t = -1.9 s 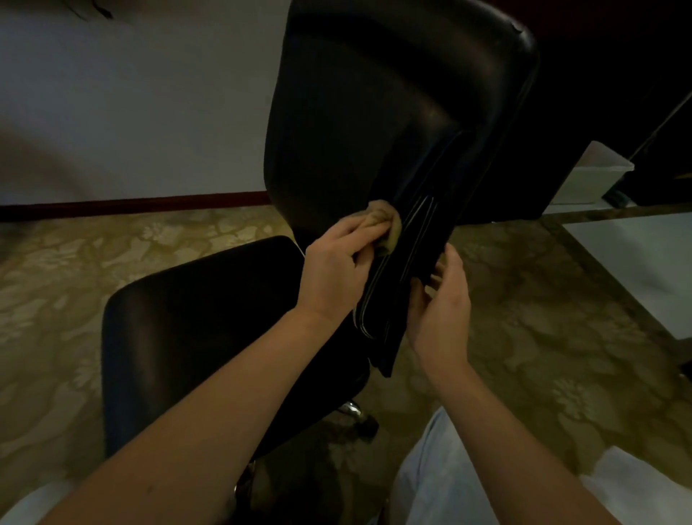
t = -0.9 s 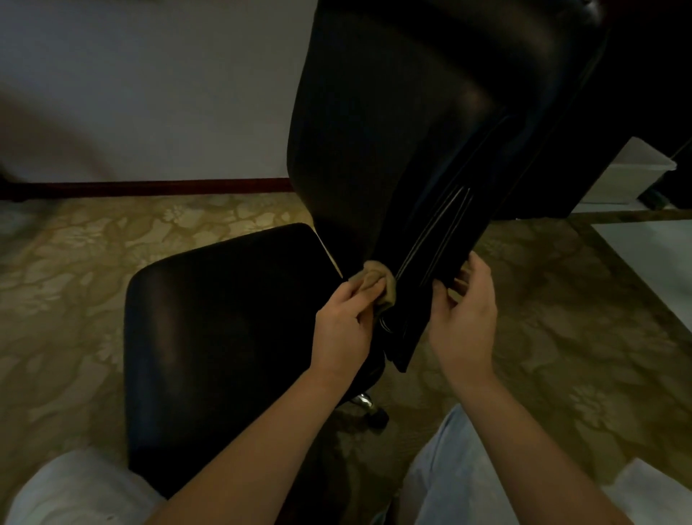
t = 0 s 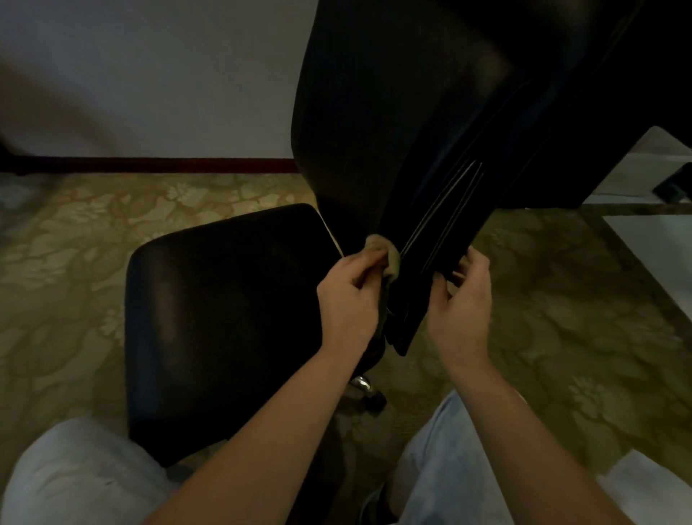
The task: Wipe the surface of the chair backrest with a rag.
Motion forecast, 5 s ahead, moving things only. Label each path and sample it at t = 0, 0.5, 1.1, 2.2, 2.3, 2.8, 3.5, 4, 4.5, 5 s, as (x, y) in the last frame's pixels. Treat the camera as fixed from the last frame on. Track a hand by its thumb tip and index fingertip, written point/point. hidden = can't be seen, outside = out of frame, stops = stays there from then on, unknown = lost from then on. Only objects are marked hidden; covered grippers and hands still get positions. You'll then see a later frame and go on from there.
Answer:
olive-tan cloth rag: (383, 255) (373, 287) (377, 300) (376, 314) (382, 319) (352, 345) (400, 197) (456, 195) (438, 224) (414, 249)
left hand: (377, 270)/(385, 247) (369, 297)/(374, 283) (370, 297)/(374, 282) (365, 301)/(368, 294) (366, 301)/(369, 296) (349, 326)/(352, 316) (411, 185)/(420, 161) (465, 183)/(466, 164) (449, 203)/(444, 194) (417, 233)/(423, 219)
right hand: (439, 271)/(457, 242) (440, 271)/(458, 245) (440, 272)/(458, 247) (441, 275)/(456, 253) (442, 275)/(457, 253) (437, 286)/(452, 264) (496, 209)/(543, 157) (495, 214)/(532, 164) stops

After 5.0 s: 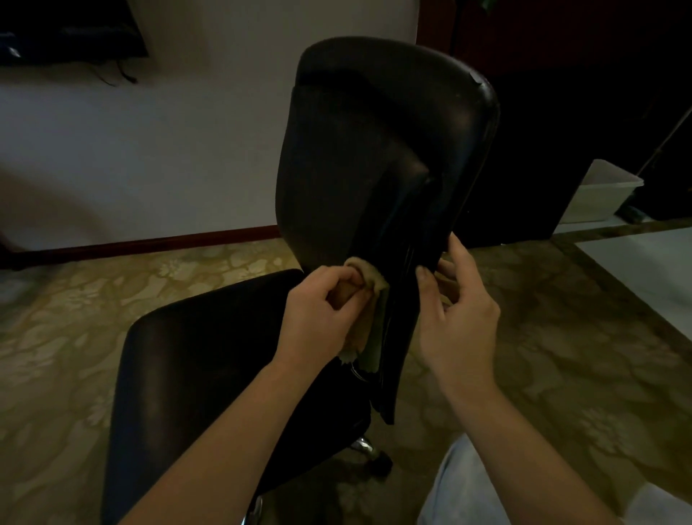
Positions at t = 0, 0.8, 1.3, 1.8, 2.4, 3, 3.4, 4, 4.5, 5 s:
olive-tan cloth rag: (367, 306) (360, 320) (377, 286) (363, 315) (355, 330) (352, 332) (361, 311) (354, 336) (351, 365) (352, 391)
left hand: (368, 292)/(370, 280) (362, 308)/(362, 296) (376, 278)/(373, 266) (365, 301)/(362, 289) (359, 324)/(355, 315) (355, 328)/(353, 318) (363, 304)/(362, 293) (352, 327)/(352, 315) (345, 355)/(344, 348) (340, 377)/(347, 373)
right hand: (425, 268)/(448, 227) (411, 301)/(429, 262) (404, 310)/(421, 271) (405, 313)/(425, 272) (407, 315)/(427, 274) (408, 314)/(427, 275) (407, 318)/(426, 278) (403, 330)/(410, 295) (404, 329)/(409, 303) (401, 337)/(407, 313)

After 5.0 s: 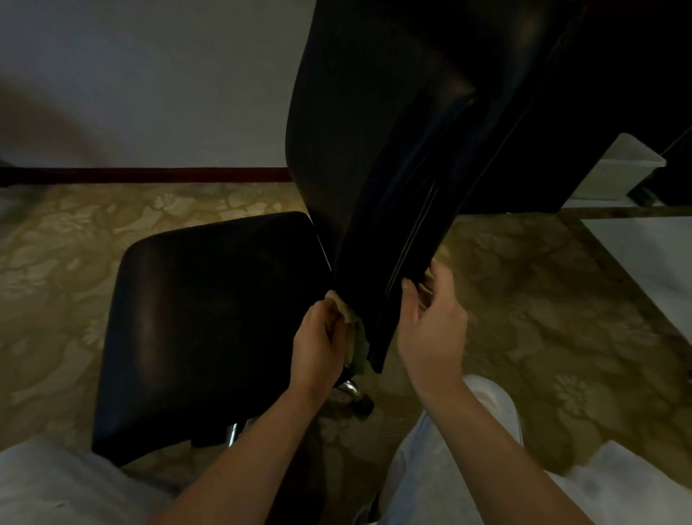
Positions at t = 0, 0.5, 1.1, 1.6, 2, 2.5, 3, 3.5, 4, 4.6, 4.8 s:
olive-tan cloth rag: (351, 330) (346, 322) (349, 333) (360, 337) (363, 340) (329, 340) (456, 194) (413, 224) (421, 196) (413, 207) (407, 220)
left hand: (340, 316)/(348, 312) (340, 315)/(342, 310) (345, 325)/(342, 324) (357, 327)/(353, 324) (357, 329)/(353, 328) (325, 336)/(328, 326) (438, 220)/(451, 177) (404, 240)/(405, 221) (413, 215)/(412, 191) (401, 230)/(404, 205) (402, 239)/(404, 218)

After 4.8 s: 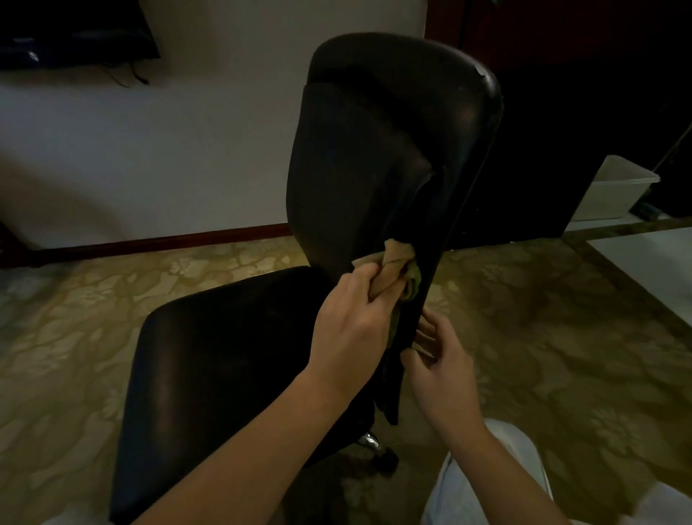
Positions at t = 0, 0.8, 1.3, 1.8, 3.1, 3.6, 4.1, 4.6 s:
olive-tan cloth rag: (394, 275) (385, 301) (388, 295) (380, 355) (378, 380) (389, 366) (367, 395) (382, 377)
left hand: (391, 294)/(391, 273) (384, 328)/(386, 311) (390, 320)/(389, 294) (387, 390)/(385, 352) (377, 393)/(384, 383) (382, 372)/(387, 351) (376, 401)/(381, 377) (378, 381)/(383, 362)
right hand: (399, 340)/(411, 305) (406, 337)/(414, 302) (409, 339)/(418, 317) (416, 339)/(416, 319) (407, 334)/(413, 323) (407, 339)/(411, 326) (405, 346)/(410, 334) (406, 345)/(410, 335)

